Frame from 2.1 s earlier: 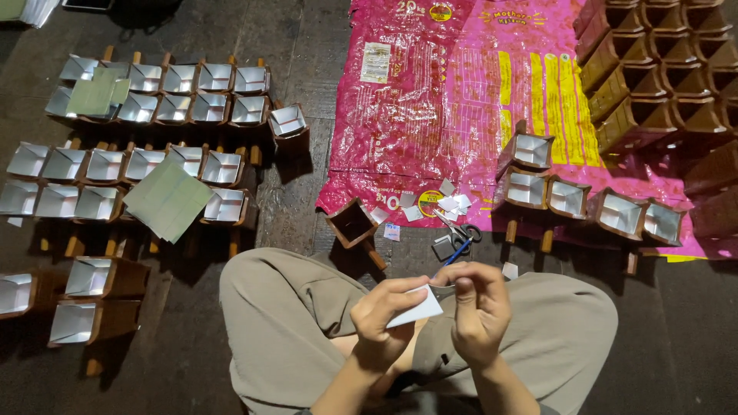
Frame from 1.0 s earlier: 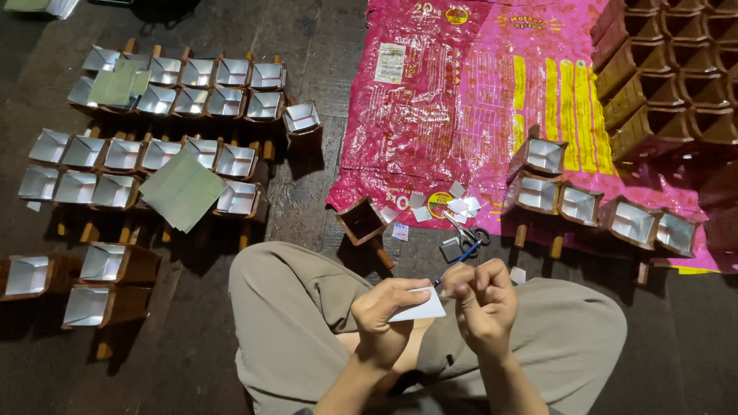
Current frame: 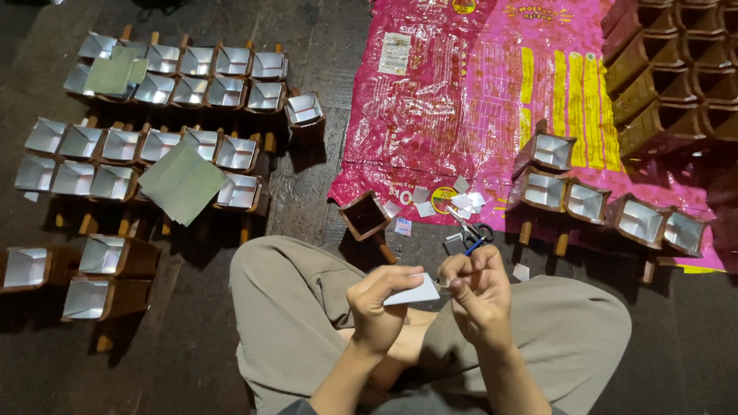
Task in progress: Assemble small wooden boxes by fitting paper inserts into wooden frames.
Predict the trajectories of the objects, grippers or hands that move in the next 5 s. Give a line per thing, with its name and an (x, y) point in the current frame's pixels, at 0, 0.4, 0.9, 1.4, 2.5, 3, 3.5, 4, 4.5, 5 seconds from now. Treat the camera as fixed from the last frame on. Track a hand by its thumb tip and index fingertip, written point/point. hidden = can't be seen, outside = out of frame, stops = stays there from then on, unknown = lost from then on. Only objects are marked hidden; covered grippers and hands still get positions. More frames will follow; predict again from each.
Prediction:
silver foil paper insert: (416, 292) (413, 279) (426, 253) (413, 263) (409, 278) (406, 279) (403, 279) (401, 271) (410, 265) (426, 305)
left hand: (414, 278)/(420, 282) (396, 284)/(419, 272) (422, 284)/(382, 226) (416, 273)/(414, 248) (422, 282)/(420, 267) (419, 284)/(410, 267) (411, 281)/(405, 266) (411, 273)/(406, 260) (418, 273)/(415, 261) (416, 295)/(407, 305)
right hand: (454, 281)/(476, 271) (467, 264)/(476, 253) (468, 257)/(466, 251) (458, 279)/(447, 276) (467, 267)/(472, 268) (467, 273)/(475, 260) (457, 273)/(461, 260) (455, 269)/(458, 257) (473, 264)/(476, 234) (467, 290)/(448, 281)

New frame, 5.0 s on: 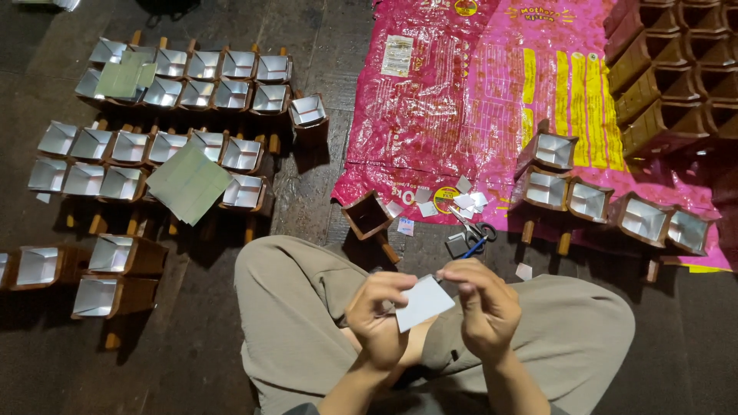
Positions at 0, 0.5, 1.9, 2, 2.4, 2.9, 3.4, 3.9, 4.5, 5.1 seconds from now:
silver foil paper insert: (423, 302) (424, 314) (426, 331) (431, 336) (431, 329) (420, 306) (417, 274) (415, 257) (424, 237) (421, 221)
left hand: (414, 291)/(404, 302) (396, 301)/(401, 318) (405, 307)/(402, 330) (414, 312)/(409, 335) (447, 322)/(405, 326) (418, 287)/(396, 305) (424, 264)/(399, 273) (419, 249)/(399, 253) (425, 226)/(395, 182) (435, 241)/(419, 232)
right hand: (463, 287)/(446, 278) (480, 310)/(443, 295) (485, 320)/(457, 315) (492, 318)/(493, 306) (492, 308)/(505, 299) (460, 288)/(479, 290) (455, 257)/(477, 252) (445, 238)/(467, 234) (448, 227)/(445, 223) (468, 221)/(457, 221)

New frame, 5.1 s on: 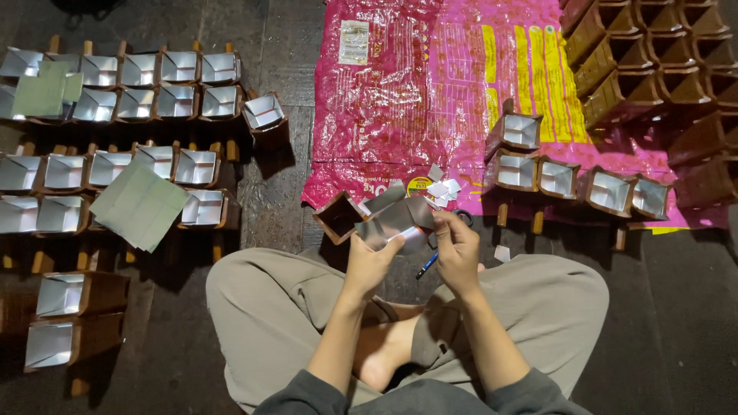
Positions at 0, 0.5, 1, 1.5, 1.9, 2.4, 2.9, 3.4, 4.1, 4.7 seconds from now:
silver foil paper insert: (395, 221) (390, 227) (390, 224) (388, 215) (402, 235) (411, 255) (410, 280) (409, 273) (400, 273) (392, 267)
left hand: (412, 239)/(395, 232) (409, 232)/(402, 227) (410, 231)/(400, 222) (400, 227)/(390, 221) (411, 240)/(398, 219) (410, 243)/(408, 258) (420, 269)/(415, 283) (413, 260)/(410, 273) (402, 266)/(397, 276) (391, 252)/(393, 263)
right hand: (443, 218)/(432, 218) (430, 216)/(434, 215) (433, 219)/(434, 212) (424, 212)/(436, 210) (430, 215)/(427, 214) (448, 235)/(436, 236) (450, 259)/(443, 262) (438, 254)/(443, 258) (431, 256)/(441, 253) (417, 256)/(435, 246)

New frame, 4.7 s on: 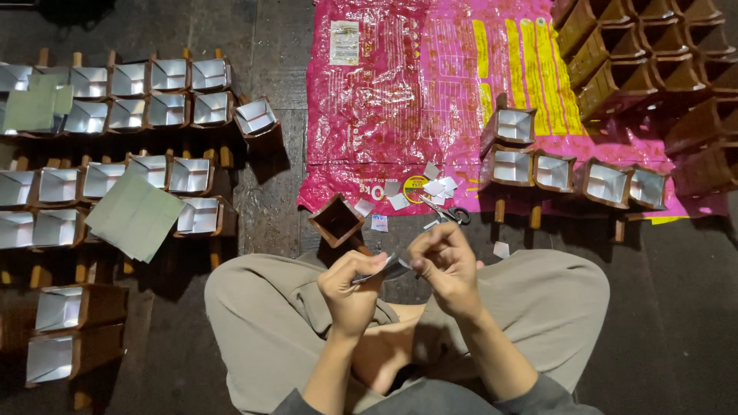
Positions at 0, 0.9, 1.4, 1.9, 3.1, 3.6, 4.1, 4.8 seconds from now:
silver foil paper insert: (387, 269) (398, 257) (383, 243) (392, 257) stops
left hand: (385, 254)/(388, 264) (395, 251)/(387, 248) (379, 237)/(373, 230) (384, 253)/(383, 241) (389, 245)/(383, 238) (389, 246)/(382, 238) stops
right hand: (412, 256)/(430, 246) (502, 268)/(506, 247) (442, 233)/(460, 230) (509, 245)/(517, 242) (396, 243)/(395, 230) (397, 247)/(404, 235) (401, 242)/(404, 233) (385, 238)/(404, 235)

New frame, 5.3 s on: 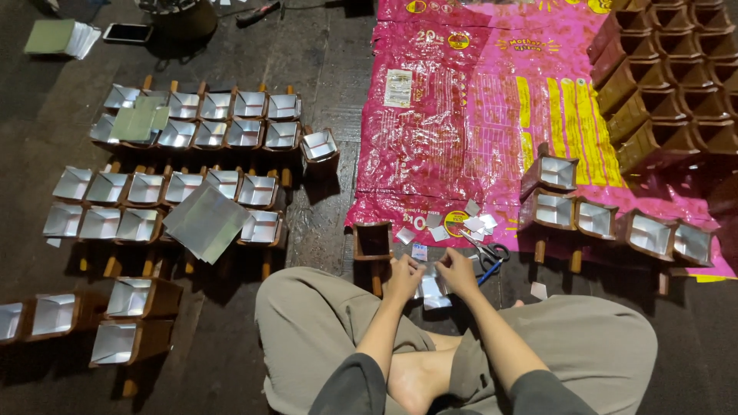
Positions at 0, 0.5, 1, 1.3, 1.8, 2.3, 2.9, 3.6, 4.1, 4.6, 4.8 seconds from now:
right hand: (434, 264)/(441, 263) (436, 272)/(440, 262) (431, 273)/(439, 260) (426, 272)/(440, 260) (422, 270)/(438, 260) (418, 267)/(440, 263) (433, 263)/(439, 261) (437, 270)/(439, 260) (441, 270)/(449, 253) (437, 269)/(439, 255) (428, 272)/(429, 261)

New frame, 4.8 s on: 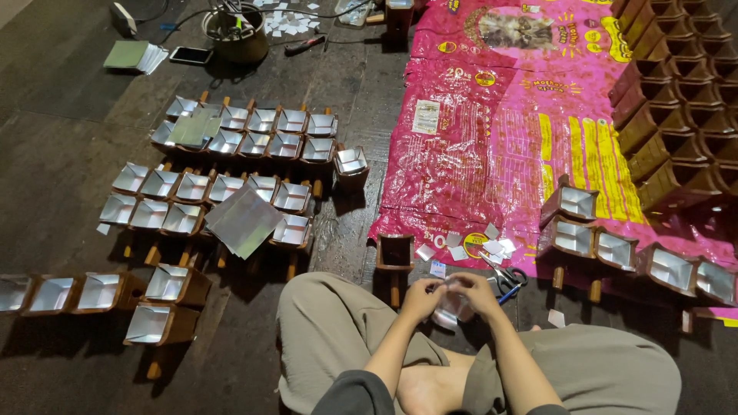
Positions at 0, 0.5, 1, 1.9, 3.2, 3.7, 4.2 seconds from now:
right hand: (446, 289)/(447, 278) (439, 295)/(449, 291) (442, 292)/(449, 285) (452, 292)/(457, 285) stops

